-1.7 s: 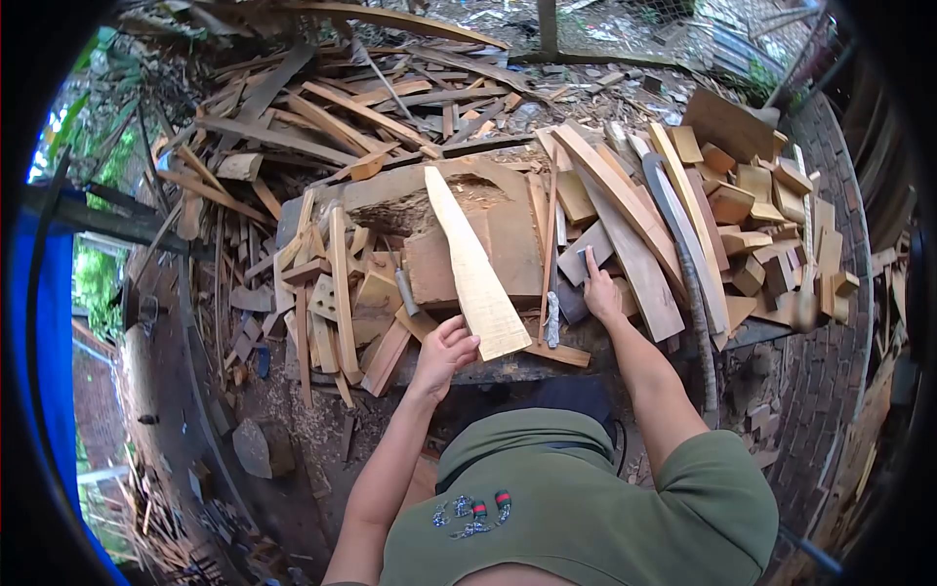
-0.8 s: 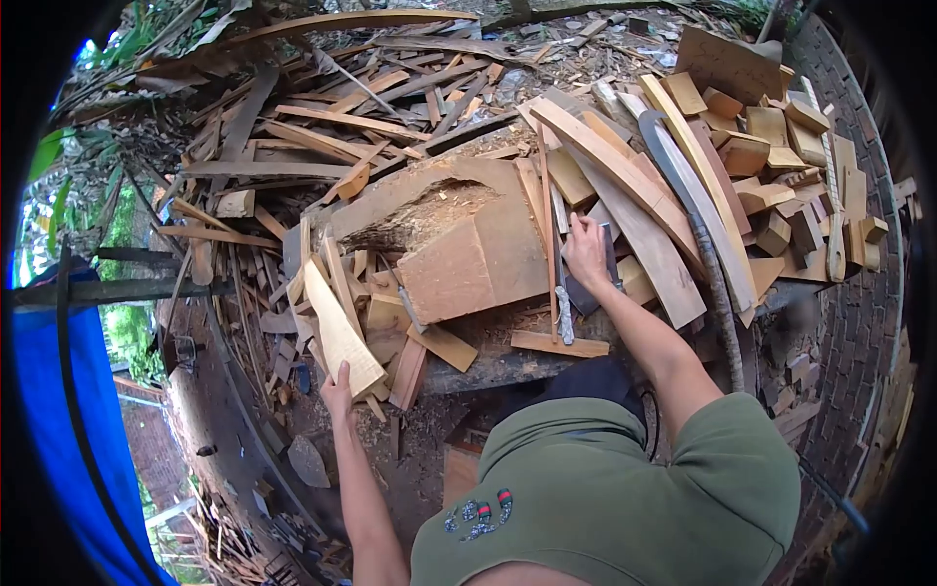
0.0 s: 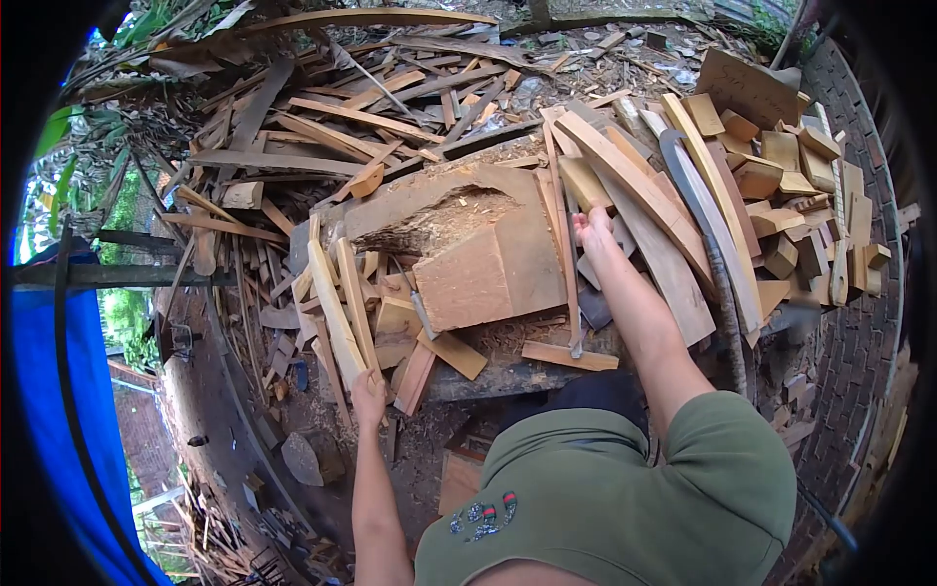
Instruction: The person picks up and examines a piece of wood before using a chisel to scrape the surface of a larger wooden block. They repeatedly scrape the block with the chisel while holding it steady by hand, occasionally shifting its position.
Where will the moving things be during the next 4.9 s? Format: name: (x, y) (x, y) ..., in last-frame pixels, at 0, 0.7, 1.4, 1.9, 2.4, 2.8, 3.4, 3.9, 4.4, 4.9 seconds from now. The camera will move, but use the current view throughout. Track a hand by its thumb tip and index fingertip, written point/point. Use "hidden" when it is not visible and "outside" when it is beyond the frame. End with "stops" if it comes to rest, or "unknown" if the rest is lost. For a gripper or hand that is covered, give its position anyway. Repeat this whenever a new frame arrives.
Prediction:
wide chisel with dark handle: (611, 271) (600, 273) (606, 280) (596, 294) (478, 300) (466, 292) (450, 294) (462, 303) (485, 319) (471, 301)
square wooden block: (463, 281) (465, 279) (494, 285) (468, 267) (462, 268) (470, 271) stops
left hand: (381, 383)/(371, 369) (451, 307)/(451, 299) (476, 333)/(465, 296) (485, 306)/(424, 273) (479, 321)/(406, 300) (487, 325)/(411, 308) stops
right hand: (592, 194)/(587, 209) (588, 285)/(595, 272) (608, 299)/(615, 277) (594, 311)/(598, 284) (497, 316)/(477, 297) (483, 309)/(458, 288) (462, 304)/(438, 286) (478, 316)/(454, 295) (470, 307)/(463, 300) (480, 313)/(456, 293)

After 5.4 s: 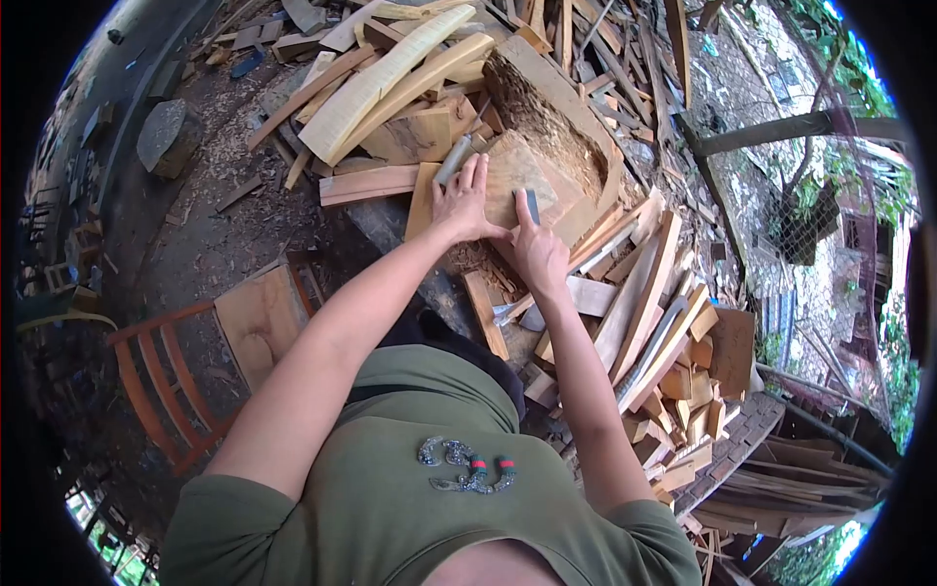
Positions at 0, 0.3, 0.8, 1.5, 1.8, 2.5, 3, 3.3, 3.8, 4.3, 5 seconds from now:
wide chisel with dark handle: (531, 214) (524, 225) (528, 215) (527, 199) (520, 220) (556, 202) (535, 255) (552, 211) (549, 205) (549, 215) (551, 216)
square wooden block: (511, 183) (511, 181) (512, 182) (511, 182) (513, 183) (520, 185) (521, 200) (523, 192) stops
left hand: (506, 239)/(480, 152) (503, 241)/(480, 153) (505, 239)/(480, 151) (499, 242)/(483, 153) (499, 239)/(482, 151) (504, 248)/(484, 156) (490, 250)/(520, 169) (506, 249)/(513, 160) (493, 239)/(514, 160) (493, 237)/(514, 159) unknown
right hand: (516, 232)/(523, 196) (508, 244)/(518, 204) (514, 229)/(521, 188) (509, 220)/(518, 182) (515, 231)/(513, 192) (547, 212)/(551, 178) (529, 274)/(531, 235) (542, 225)/(547, 191) (542, 217)/(545, 184) (539, 227)/(546, 193) (538, 231)/(550, 197)

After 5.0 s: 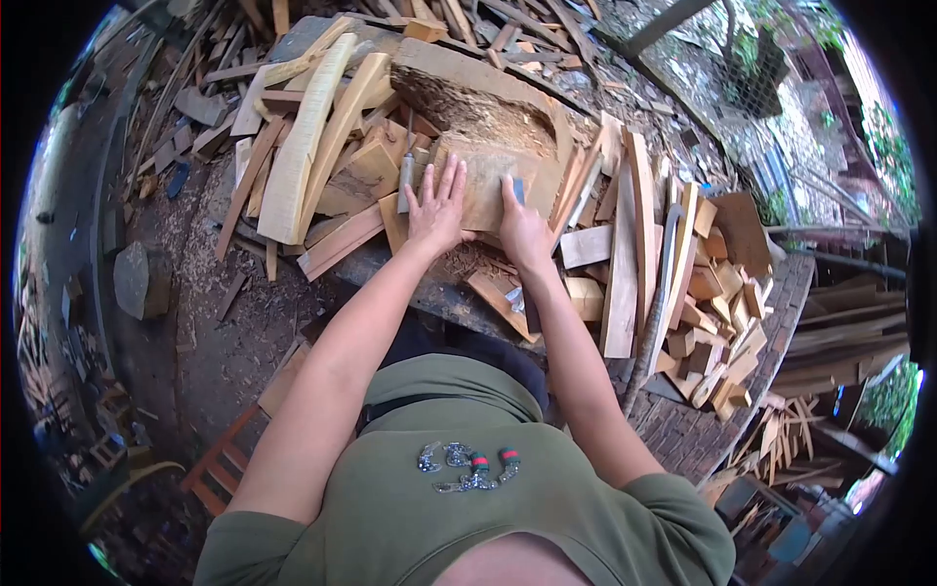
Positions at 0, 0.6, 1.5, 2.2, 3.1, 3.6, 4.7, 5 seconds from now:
wide chisel with dark handle: (518, 196) (519, 175) (522, 175) (505, 212) (507, 181) (494, 175) (484, 220) (486, 181)
right hand: (512, 216)/(509, 178) (514, 189)/(512, 158) (514, 190)/(513, 157) (496, 228)/(502, 193) (500, 197)/(501, 160) (486, 191)/(485, 158) (480, 239)/(473, 204) (481, 202)/(475, 163)

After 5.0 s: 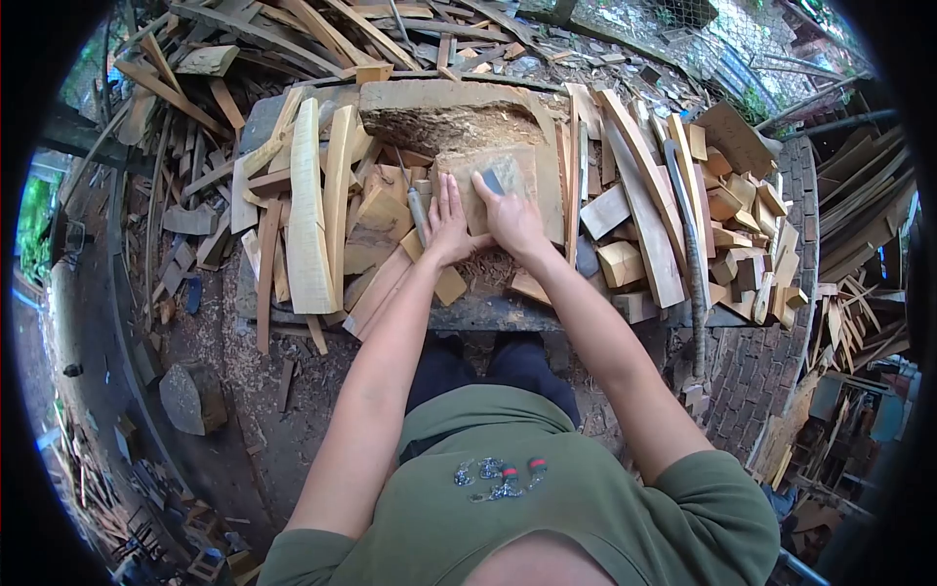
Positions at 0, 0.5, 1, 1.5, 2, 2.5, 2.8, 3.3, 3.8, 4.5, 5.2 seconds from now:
wide chisel with dark handle: (493, 186) (491, 190) (508, 208) (511, 204) (527, 214) (533, 214) (523, 181) (526, 186) (539, 204) (539, 203) (543, 215)
right hand: (497, 207)/(477, 173) (495, 208)/(474, 175) (513, 228)/(489, 192) (514, 219)/(494, 190) (530, 237)/(509, 202) (538, 236)/(518, 200) (525, 199)/(509, 170) (527, 205)/(512, 177) (540, 227)/(523, 191) (544, 226)/(526, 194) (548, 239)/(529, 203)

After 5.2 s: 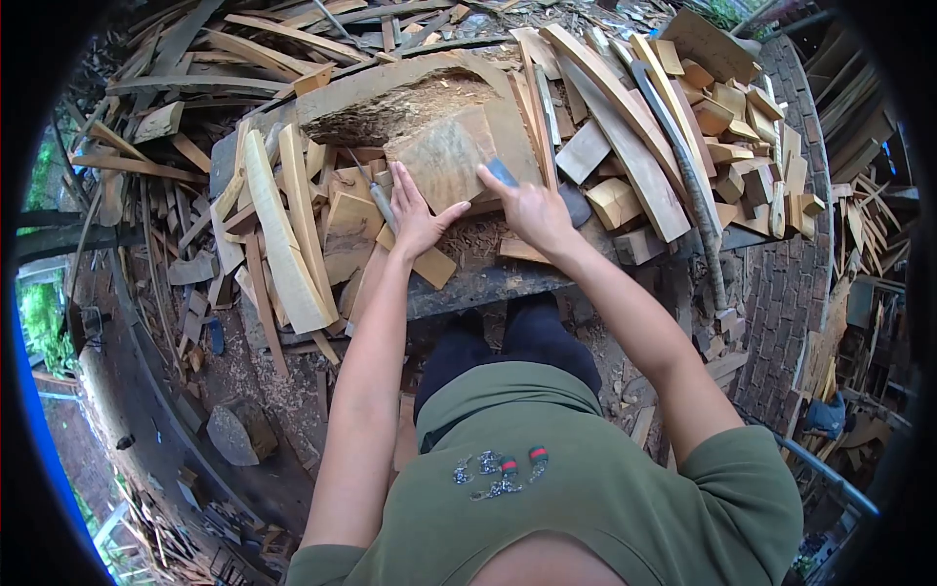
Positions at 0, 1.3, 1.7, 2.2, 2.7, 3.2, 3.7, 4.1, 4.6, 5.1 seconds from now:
wide chisel with dark handle: (502, 176) (464, 158) (459, 149) (459, 149) (456, 150) (453, 144) (461, 150) (471, 172) (463, 172) (469, 187)
right hand: (515, 199)/(483, 168) (472, 182)/(443, 149) (466, 181)/(440, 146) (468, 173)/(442, 143) (461, 168)/(433, 136) (461, 168)/(431, 136) (465, 173)/(442, 141) (473, 192)/(453, 162) (477, 188)/(463, 162) (486, 208)/(456, 182)

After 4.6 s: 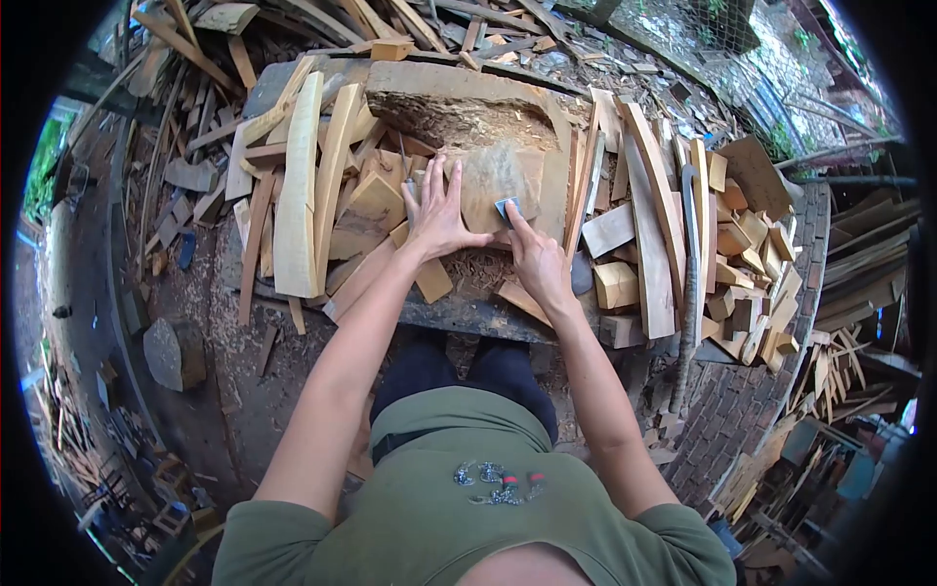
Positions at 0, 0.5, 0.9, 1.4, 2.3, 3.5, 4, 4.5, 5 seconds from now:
wide chisel with dark handle: (508, 212) (507, 228) (508, 235) (496, 220) (496, 207) (475, 188) (516, 183) (522, 206) (516, 209)
left hand: (488, 243)/(454, 159) (487, 254)/(434, 172) (488, 250)/(432, 172) (488, 249)/(431, 172) (488, 251)/(432, 175) (487, 251)/(427, 182) (491, 256)/(460, 162) unknown
right hand: (514, 233)/(512, 203) (514, 253)/(497, 217) (512, 259)/(499, 228) (499, 245)/(483, 211) (500, 230)/(483, 200) (479, 208)/(461, 179) (517, 205)/(502, 174) (527, 229)/(510, 194) (521, 236)/(505, 201)

